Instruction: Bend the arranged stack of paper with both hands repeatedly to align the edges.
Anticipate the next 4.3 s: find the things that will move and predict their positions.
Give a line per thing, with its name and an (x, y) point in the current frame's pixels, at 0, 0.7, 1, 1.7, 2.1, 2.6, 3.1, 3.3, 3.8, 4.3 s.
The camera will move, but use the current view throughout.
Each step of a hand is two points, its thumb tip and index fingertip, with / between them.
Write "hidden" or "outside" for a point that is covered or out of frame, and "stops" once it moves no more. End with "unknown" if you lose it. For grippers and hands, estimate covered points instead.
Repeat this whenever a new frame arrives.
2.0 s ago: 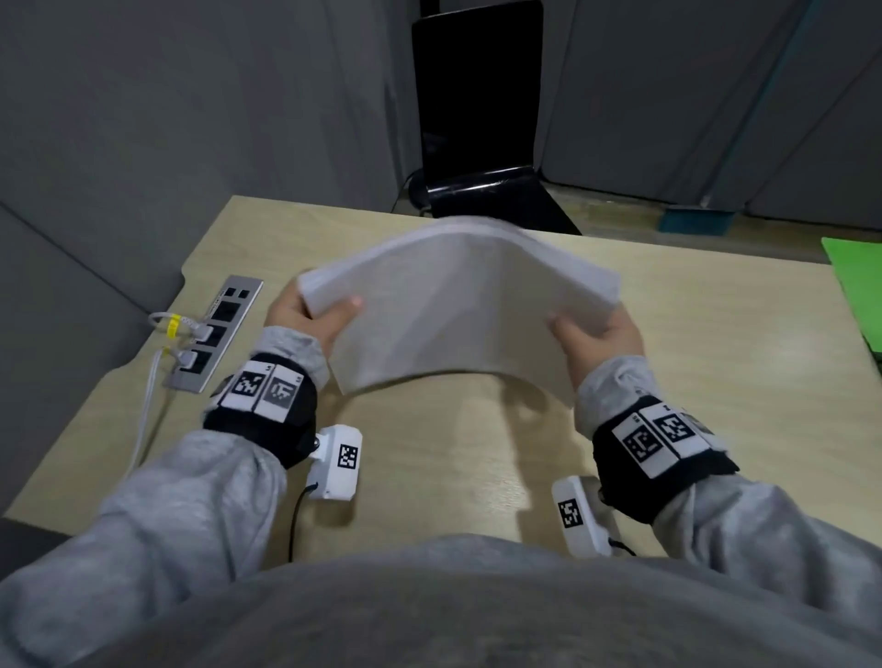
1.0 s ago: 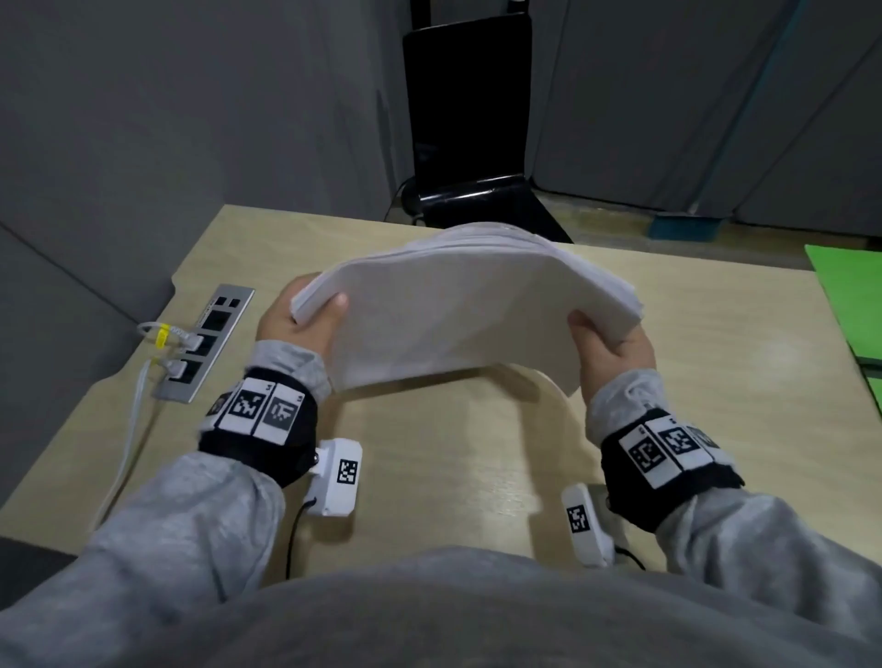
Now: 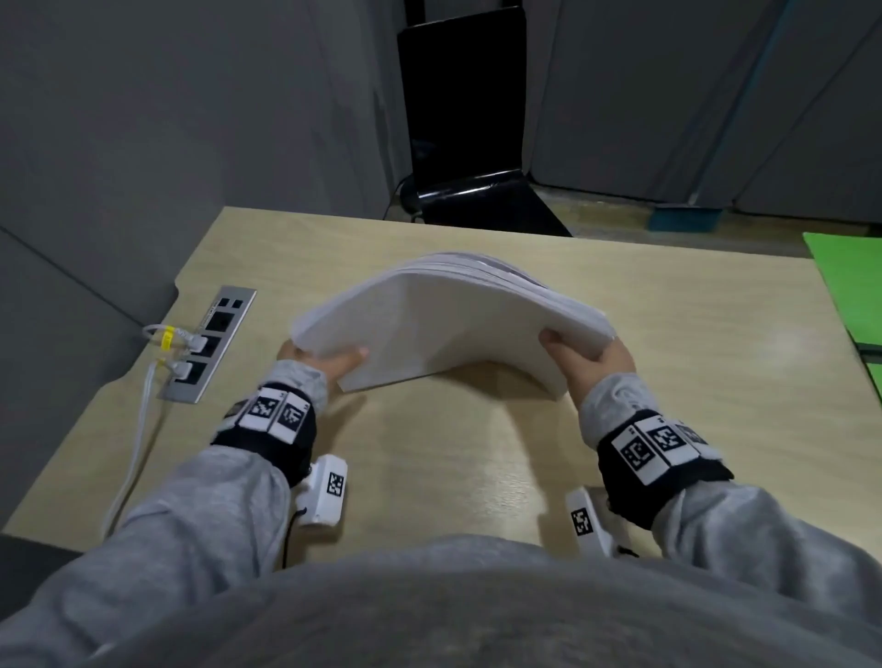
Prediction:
stack of white paper: (455, 317) (452, 321) (460, 296) (456, 269) (455, 274) (453, 270) (448, 285) (454, 292) (450, 362) (436, 333)
left hand: (365, 340)/(313, 341) (412, 277)/(435, 269) (381, 245)/(348, 192) (388, 245)/(373, 248) (384, 236)/(356, 240) (382, 252)/(360, 255) (408, 302)/(386, 299) (396, 300)/(377, 319) (388, 307)/(413, 298) (325, 305)/(280, 302)
right hand: (544, 329)/(560, 312) (482, 288)/(476, 240) (541, 247)/(544, 236) (534, 227)/(547, 202) (548, 205)/(553, 173) (521, 246)/(528, 243) (504, 264)/(519, 231) (524, 250)/(558, 208) (518, 308)/(488, 286) (533, 306)/(539, 310)

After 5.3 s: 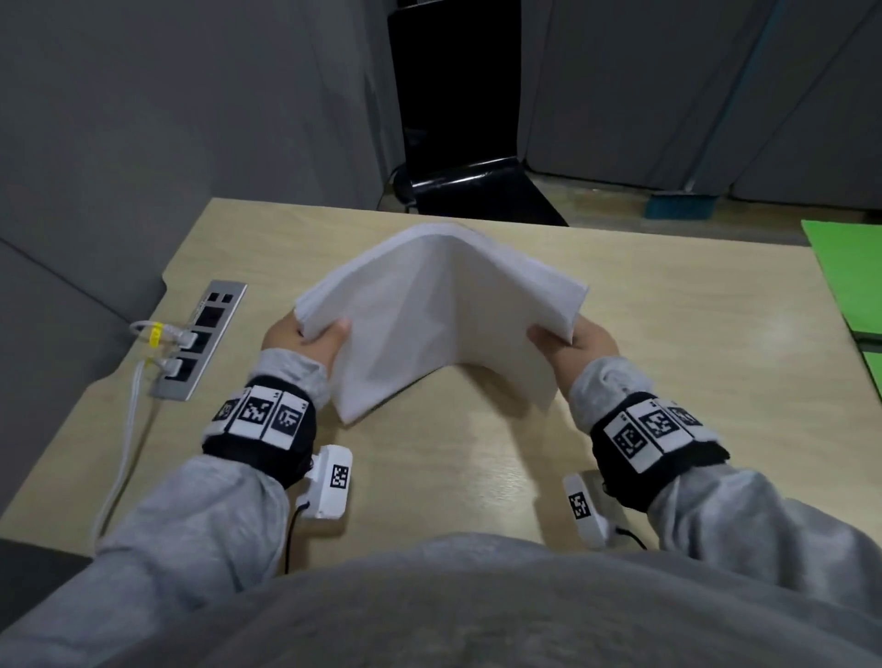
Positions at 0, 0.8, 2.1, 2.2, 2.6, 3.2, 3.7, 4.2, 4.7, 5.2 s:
stack of white paper: (448, 303) (455, 301) (464, 277) (462, 276) (452, 274) (447, 256) (450, 280) (435, 295) (440, 294) (427, 293)
left hand: (347, 311)/(326, 312) (344, 318)/(316, 307) (355, 232)/(332, 221) (359, 225)/(338, 221) (408, 249)/(384, 239) (354, 202)/(361, 200) (415, 254)/(375, 171) (371, 284)/(347, 255) (386, 295)/(360, 296) (375, 310)/(365, 329)
right hand: (529, 324)/(525, 315) (560, 311)/(566, 308) (534, 245)/(539, 259) (531, 246)/(540, 256) (515, 245)/(510, 239) (525, 210)/(523, 179) (508, 229)/(519, 169) (507, 265)/(516, 242) (496, 282)/(504, 273) (495, 323)/(495, 332)

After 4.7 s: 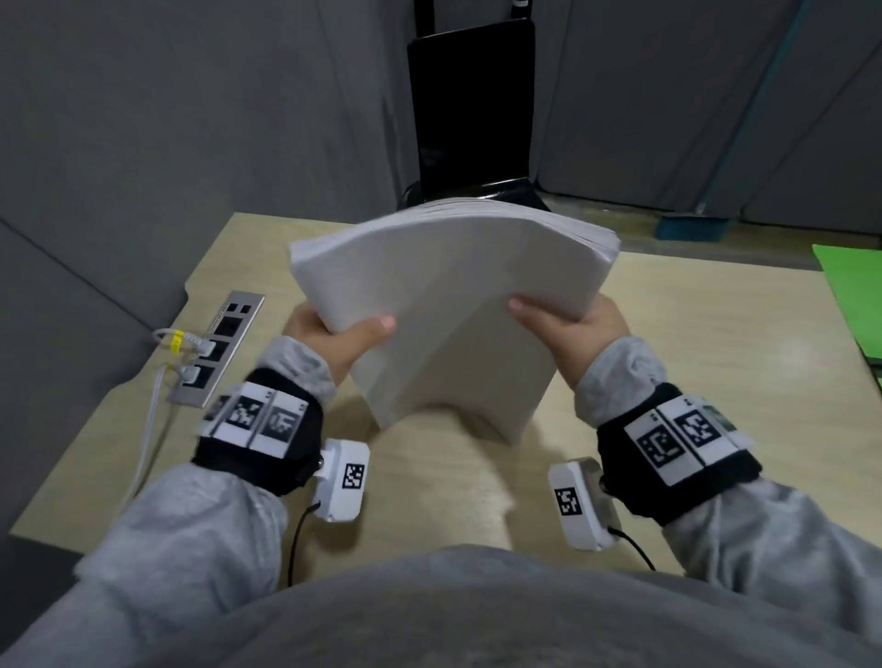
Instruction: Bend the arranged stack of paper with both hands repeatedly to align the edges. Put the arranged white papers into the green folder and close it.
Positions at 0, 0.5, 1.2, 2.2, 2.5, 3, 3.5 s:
stack of white paper: (452, 310) (439, 309) (487, 359) (682, 389) (652, 373) (495, 355) (360, 358)
green folder: (856, 300) (856, 300) (856, 300) outside outside (822, 352) (515, 357)
left hand: (401, 310)/(376, 310) (389, 324)/(378, 342) (447, 387)/(434, 359) (636, 399)/(628, 368) (620, 382)/(598, 350) (446, 369)/(443, 347) (304, 381)/(306, 360)
right hand: (507, 300)/(515, 291) (505, 340)/(504, 348) (597, 337)/(589, 372) (807, 401)/outside (755, 404)/(785, 389) (630, 439)/(664, 391) (482, 371)/(483, 368)

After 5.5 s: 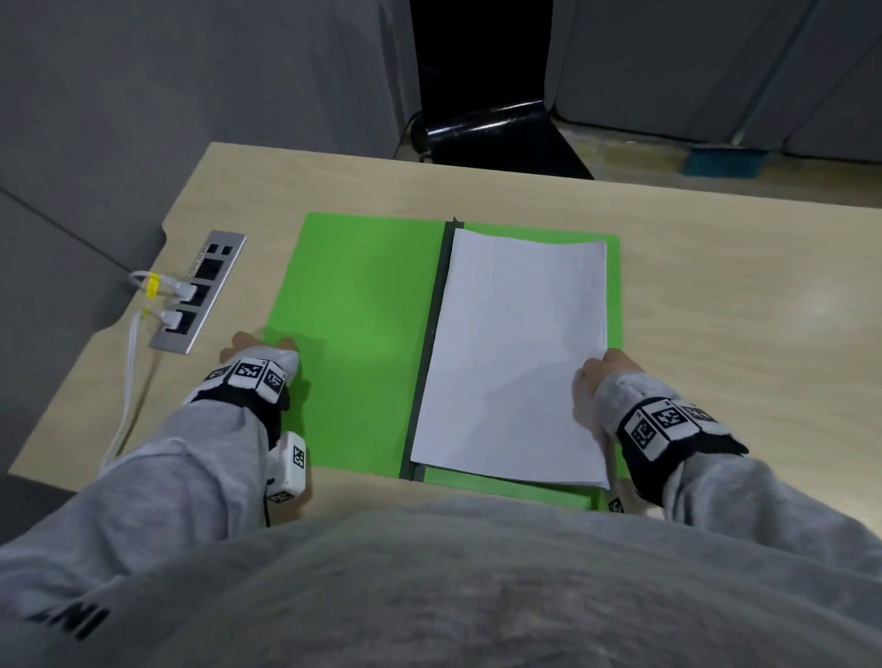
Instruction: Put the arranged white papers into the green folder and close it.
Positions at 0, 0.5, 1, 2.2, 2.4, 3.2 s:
stack of white paper: (520, 355) (522, 355) (539, 355) hidden hidden hidden
green folder: (434, 347) (436, 353) (448, 351) (546, 364) (515, 351) (340, 296)
right hand: (589, 377)/(592, 376) (593, 382)/(595, 375) (615, 383)/(620, 373) (629, 384)/(639, 394) (576, 393)/(595, 388) (409, 341)/(427, 295)

